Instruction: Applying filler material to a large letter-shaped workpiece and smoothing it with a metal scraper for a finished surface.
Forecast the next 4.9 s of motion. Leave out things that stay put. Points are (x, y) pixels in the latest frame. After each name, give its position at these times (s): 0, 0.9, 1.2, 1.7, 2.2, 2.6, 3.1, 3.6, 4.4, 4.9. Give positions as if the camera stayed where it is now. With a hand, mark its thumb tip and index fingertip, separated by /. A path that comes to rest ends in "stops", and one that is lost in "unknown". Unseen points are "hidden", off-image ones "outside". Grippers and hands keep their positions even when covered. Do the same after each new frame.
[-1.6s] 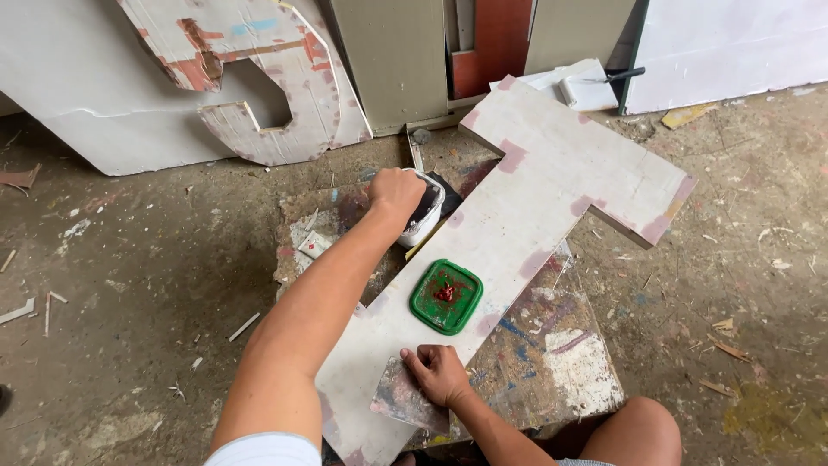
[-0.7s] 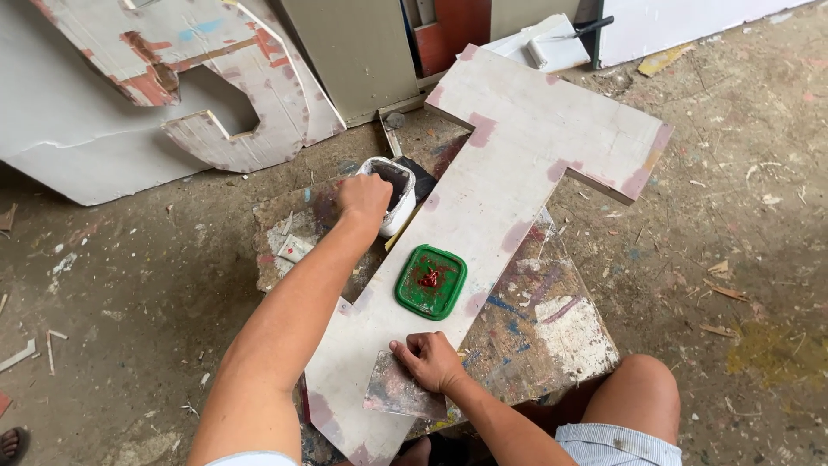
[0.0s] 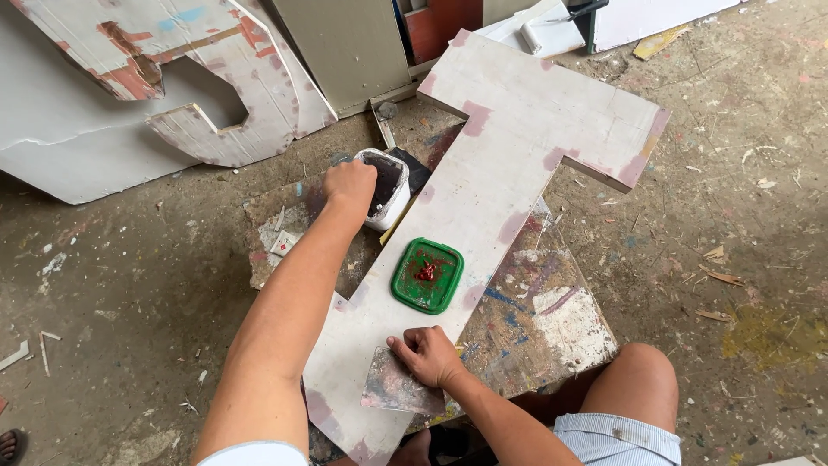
long narrow metal scraper blade: hidden (310, 191) (297, 245) (399, 409) (430, 457) (418, 459) (411, 459) (431, 441) (444, 426) (449, 427)
wide square metal scraper: (401, 381) (400, 379) (399, 379) (436, 352) (544, 374) (519, 396) (531, 408) (529, 403) (526, 409) outside
left hand: (348, 186)/(358, 193) (293, 203)/(282, 214) (282, 273)/(285, 283) (399, 456)/(407, 435) outside outside outside outside/(417, 465) outside/(421, 462) outside/(423, 465)
right hand: (389, 339)/(420, 358) (389, 338)/(410, 356) (388, 337)/(409, 355) (422, 318)/(426, 324) (551, 367)/(540, 357) (534, 380)/(536, 379) (547, 385)/(541, 379) (555, 390)/(533, 370) (544, 422)/(528, 407) outside

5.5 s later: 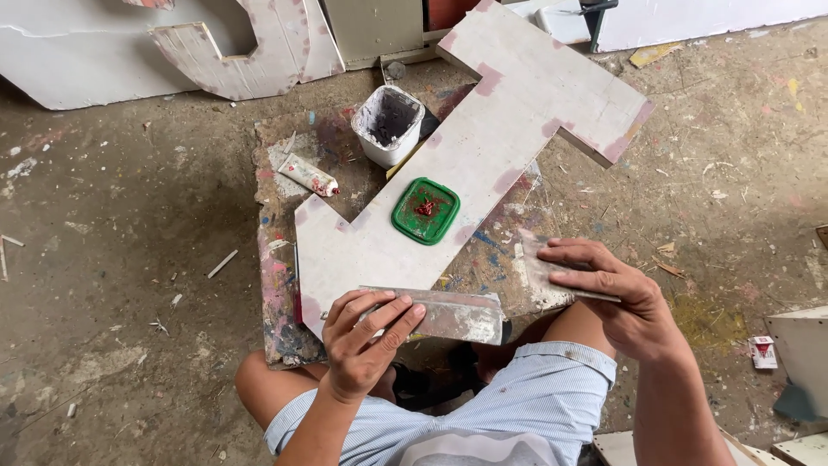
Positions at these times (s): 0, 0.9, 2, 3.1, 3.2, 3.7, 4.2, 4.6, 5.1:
long narrow metal scraper blade: (436, 315) (439, 303) (434, 294) (456, 336) (456, 340) (474, 324) (453, 316) (446, 320) (455, 327)
wide square metal scraper: (564, 271) (535, 248) (515, 294) (519, 298) (520, 292) (484, 289) (498, 273) (496, 268) (494, 264)
left hand: (417, 308)/(422, 311) (417, 309)/(421, 297) (443, 304)/(433, 283) (464, 331)/(455, 327) (463, 334)/(456, 323) (456, 306)/(466, 292) (439, 304)/(442, 302) (436, 307)/(444, 309) (442, 310)/(453, 301)
right hand: (572, 292)/(552, 278) (564, 273)/(529, 282) (538, 290)/(536, 276) (537, 281)/(539, 269) (541, 278)/(544, 262) (499, 318)/(478, 302) (513, 295)/(486, 283) (510, 298)/(474, 289) (508, 293)/(479, 288)

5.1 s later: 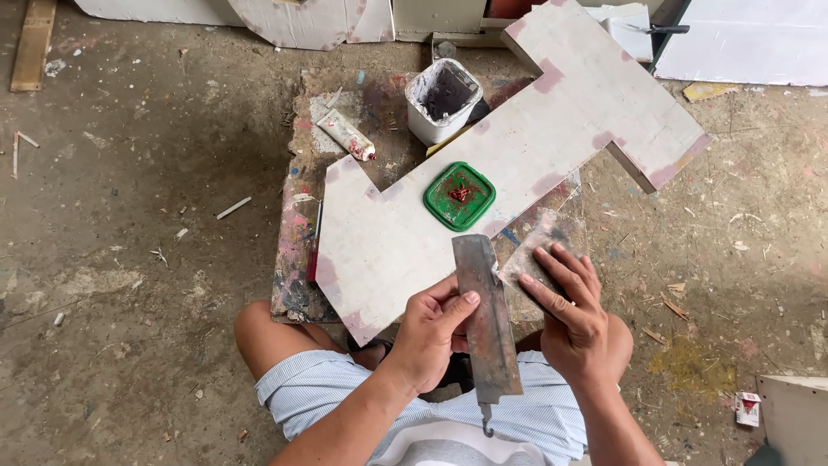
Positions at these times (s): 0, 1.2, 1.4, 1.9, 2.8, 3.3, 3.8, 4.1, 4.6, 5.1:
long narrow metal scraper blade: (486, 317) (481, 295) (435, 262) (419, 257) (420, 254) (421, 253) (464, 280) (468, 286) (462, 270) (488, 324)
wide square metal scraper: (541, 261) (525, 304) (522, 332) (515, 217) (500, 202) (519, 219) (504, 259) (509, 262) (528, 310) (539, 297)
left hand: (477, 297)/(488, 290) (473, 287)/(474, 301) (421, 255)/(423, 259) (412, 250)/(410, 249) (415, 248)/(411, 246) (415, 248)/(412, 246) (451, 268)/(454, 264) (453, 272)/(458, 270) (456, 279)/(460, 268) (485, 308)/(485, 307)
right hand: (546, 294)/(522, 282) (532, 297)/(519, 293) (524, 314)/(505, 308) (515, 236)/(488, 216) (497, 222)/(474, 205) (517, 223)/(499, 202) (504, 255)/(483, 235) (517, 267)/(487, 251) (543, 299)/(545, 281) (558, 287)/(560, 269)

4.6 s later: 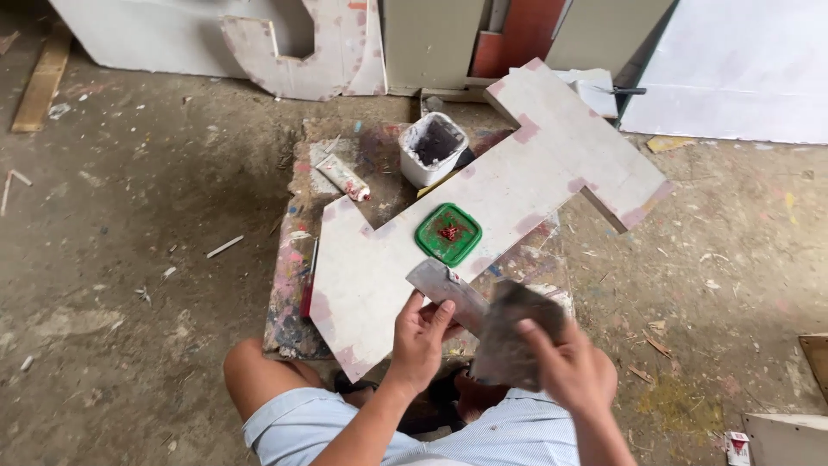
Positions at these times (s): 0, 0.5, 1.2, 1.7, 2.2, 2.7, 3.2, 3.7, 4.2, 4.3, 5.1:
long narrow metal scraper blade: (455, 298) (480, 348) (474, 308) (485, 303) (479, 301) (481, 304) (498, 339) (453, 304) (472, 291) (477, 294) (467, 325)
wide square metal scraper: (517, 337) (527, 325) (549, 304) (512, 306) (505, 304) (507, 307) (533, 293) (571, 303) (518, 328) (515, 328) (567, 289)
left hand: (450, 305)/(453, 296) (477, 333)/(477, 333) (455, 291)/(465, 297) (485, 309)/(481, 301) (480, 310)/(477, 301) (482, 315)/(479, 305) (492, 335)/(496, 310) (448, 305)/(451, 285) (480, 312)/(474, 280) (489, 317)/(485, 286) (465, 314)/(473, 302)
right hand: (530, 325)/(532, 309) (544, 314)/(545, 298) (552, 319)/(541, 286) (518, 327)/(500, 285) (516, 327)/(494, 285) (514, 330)/(495, 293) (542, 329)/(516, 311) (599, 310)/(599, 281) (530, 310)/(532, 311) (528, 308)/(528, 310) (594, 294)/(586, 273)

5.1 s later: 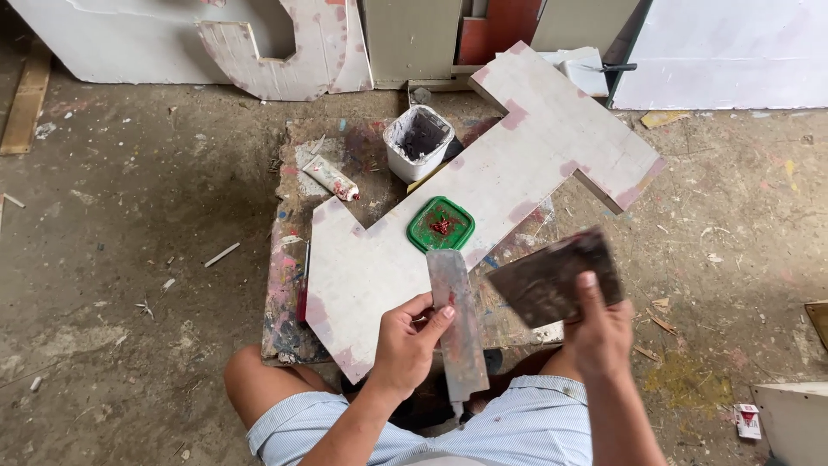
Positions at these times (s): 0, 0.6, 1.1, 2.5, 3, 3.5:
long narrow metal scraper blade: (457, 324) (447, 297) (453, 287) (430, 280) (432, 277) (435, 283)
wide square metal scraper: (556, 278) (522, 293) (477, 305) (463, 311) (461, 306) (465, 302)
left hand: (454, 312)/(462, 299) (442, 297)/(428, 272) (456, 308)/(448, 278) (444, 304)/(439, 279) (444, 303)/(439, 272) (446, 306)/(440, 272)
right hand: (584, 282)/(576, 260) (515, 305)/(504, 269) (490, 311)/(465, 275) (480, 310)/(452, 277) (479, 312)/(448, 278) (484, 310)/(452, 273)

